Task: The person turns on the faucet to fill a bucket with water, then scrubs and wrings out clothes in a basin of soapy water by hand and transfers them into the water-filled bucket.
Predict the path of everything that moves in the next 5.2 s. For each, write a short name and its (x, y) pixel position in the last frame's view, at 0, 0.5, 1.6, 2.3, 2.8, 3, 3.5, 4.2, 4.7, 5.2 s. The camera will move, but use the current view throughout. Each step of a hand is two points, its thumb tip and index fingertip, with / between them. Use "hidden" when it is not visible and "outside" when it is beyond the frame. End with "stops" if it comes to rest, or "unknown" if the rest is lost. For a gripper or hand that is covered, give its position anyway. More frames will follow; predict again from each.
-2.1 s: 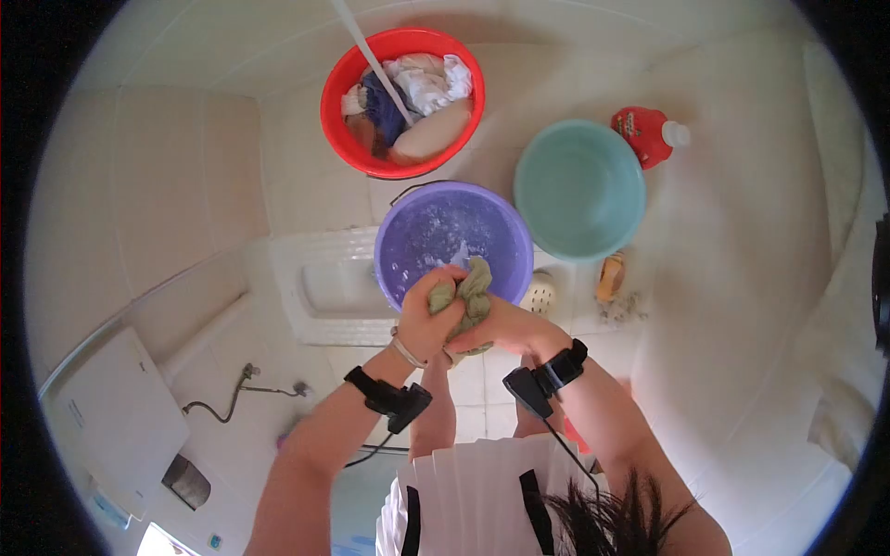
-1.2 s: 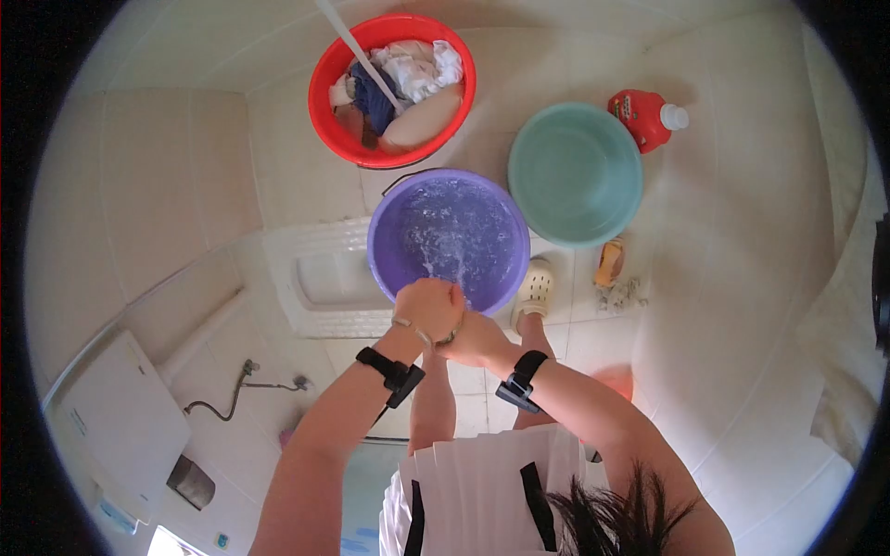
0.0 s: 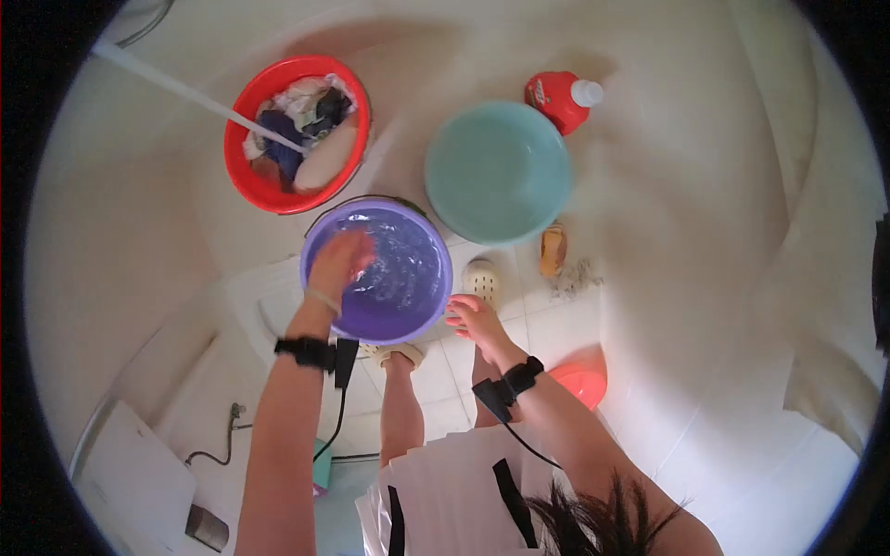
purple bucket: (377, 270) (377, 270) (385, 270) (394, 274) (414, 294) (421, 308) (426, 330) stops
bunch of white socks: (574, 279) (574, 279) (574, 279) (574, 279) (562, 279) (559, 284) (505, 371) (564, 351) (552, 353) (459, 381)
beige underwear with white waistband: hidden hidden hidden hidden hidden hidden hidden hidden (423, 354) (433, 375)
left hand: (356, 228)/(364, 229) (391, 342)/(392, 343) (448, 309)/(427, 301) (427, 321)/(427, 313) (435, 348)/(443, 338) (441, 362)/(449, 352) (488, 392)/(482, 356) (391, 319)/(389, 307) (420, 355)/(410, 356) (441, 376)/(430, 368)
right hand: (454, 300)/(449, 297) (476, 293)/(468, 295) (564, 337)/(561, 334) (575, 276)/(602, 270) (552, 288)/(575, 274) (555, 295)/(570, 283) (510, 376)/(514, 347) (582, 348)/(579, 332) (569, 345)/(564, 329) (472, 357)/(473, 331)

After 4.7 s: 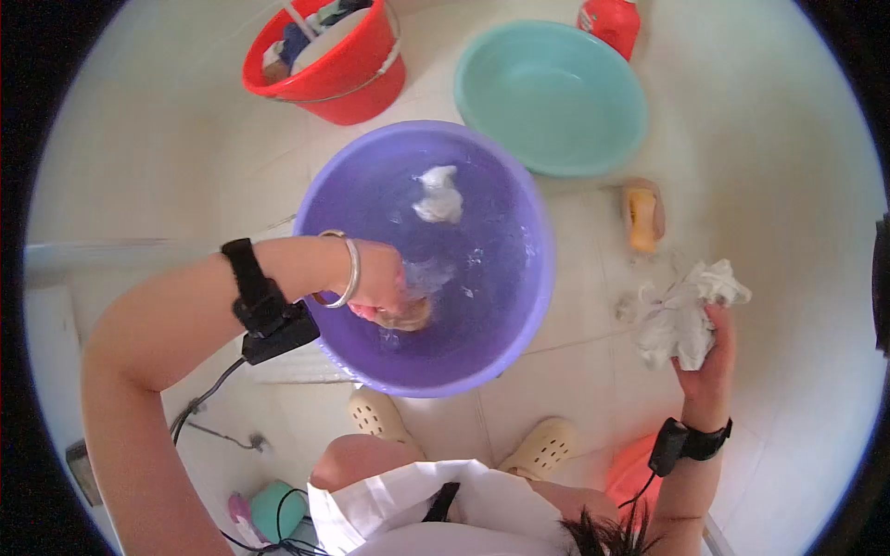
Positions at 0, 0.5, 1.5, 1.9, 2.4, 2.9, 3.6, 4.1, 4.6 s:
bunch of white socks: (687, 313) (517, 246) (447, 236) (419, 267) stops
beige underwear with white waistband: (405, 313) (462, 303) (455, 298) (426, 264) (463, 259) (493, 202) (526, 239) (503, 253) (459, 236)
left hand: (396, 308)/(378, 310) (396, 288)/(399, 316) (413, 302)/(390, 271) (340, 253)/(315, 245) (409, 282)/(404, 277) (322, 173)/(361, 165) (466, 204)/(473, 197) (454, 241)/(420, 236) (392, 211)/(392, 212)
right hand: (714, 300)/(695, 278) (486, 234)/(499, 198) (443, 279)/(453, 244) (469, 249)/(465, 230) (458, 265)/(455, 248) (482, 190)/(425, 184) (506, 220)/(421, 209) (395, 336)/(397, 294) (425, 290)/(442, 251)

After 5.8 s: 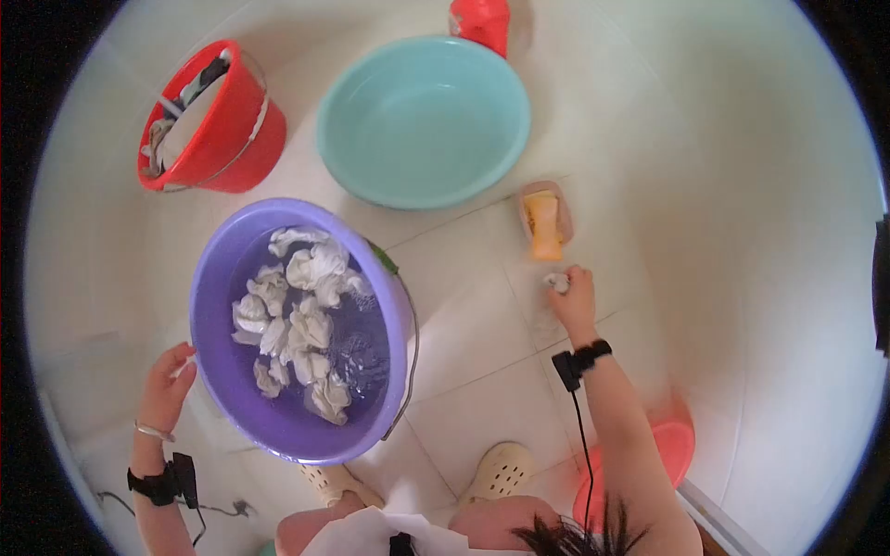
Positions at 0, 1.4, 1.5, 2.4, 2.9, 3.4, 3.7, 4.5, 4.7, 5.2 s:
bunch of white socks: (302, 317) (302, 317) (302, 317) (302, 317) (302, 317) (314, 341) (307, 323) (306, 325) (325, 355) (316, 321)

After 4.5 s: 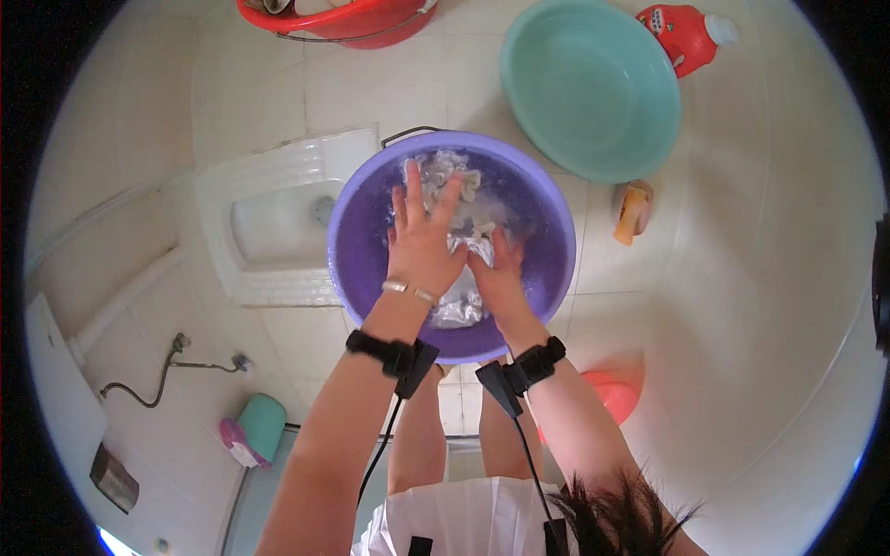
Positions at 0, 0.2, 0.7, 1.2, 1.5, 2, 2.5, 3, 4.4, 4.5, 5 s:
bunch of white socks: (459, 250) (460, 276) (475, 251) (469, 267) (453, 246) (463, 240) (467, 240) (466, 251) (466, 241) (464, 251) (434, 225)
left hand: (450, 228)/(453, 168) (468, 264)/(468, 206) (494, 271)/(476, 248) (467, 240)/(447, 239) (446, 251)/(401, 222) (470, 257)/(454, 238) (450, 230)/(428, 232) (459, 287)/(466, 223) (462, 267)/(424, 250) (448, 262)/(426, 248) (458, 247)/(461, 210)
right hand: (475, 245)/(505, 227) (479, 251)/(475, 241) (501, 222)/(480, 221) (490, 241)/(480, 239) (486, 254)/(500, 237) (498, 235)/(477, 224) (487, 237)/(478, 240) (476, 249)/(475, 233) (476, 269)/(484, 255) (485, 265)/(495, 255) (475, 269)/(478, 256)

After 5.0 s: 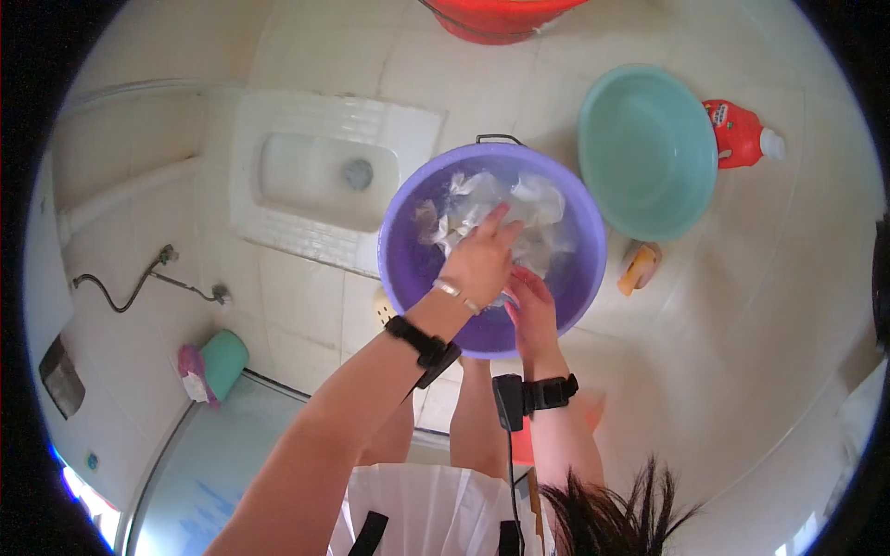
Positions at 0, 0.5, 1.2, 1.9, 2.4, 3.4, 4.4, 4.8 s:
bunch of white socks: (494, 225) (479, 232) (462, 239) (469, 249) (507, 248) (518, 276) (504, 269) (502, 267)
left hand: (508, 252)/(522, 221) (492, 265)/(490, 259) (481, 275)/(481, 269) (478, 263)/(471, 254) (547, 282)/(535, 276) (533, 289)/(529, 265) (497, 274)/(485, 232) (498, 256)/(484, 239)
right hand: (514, 276)/(516, 265) (518, 285)/(516, 270) (494, 264)/(485, 257) (506, 267)/(500, 263) (551, 245)/(521, 237) (558, 246)/(520, 236) (518, 275)/(525, 266) (527, 273)/(520, 266)

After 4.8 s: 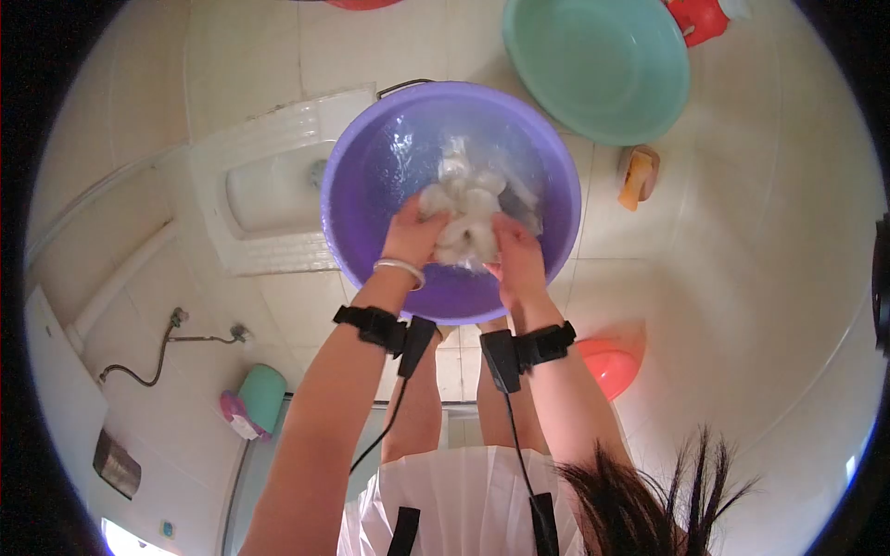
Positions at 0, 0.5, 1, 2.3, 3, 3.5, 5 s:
bunch of white socks: (466, 220) (462, 190) (452, 189) (460, 236) (452, 207) (447, 201) (465, 235)
left hand: (454, 210)/(441, 196) (475, 240)/(481, 206) (449, 251)/(445, 246) (427, 233)/(414, 219) (421, 240)/(412, 226) (435, 188)/(435, 178) (459, 252)/(465, 228)
right hand: (493, 218)/(488, 213) (496, 225)/(489, 218) (519, 251)/(516, 235) (509, 263)/(506, 230) (488, 265)/(487, 246) (517, 243)/(519, 221) (531, 231)/(514, 212)

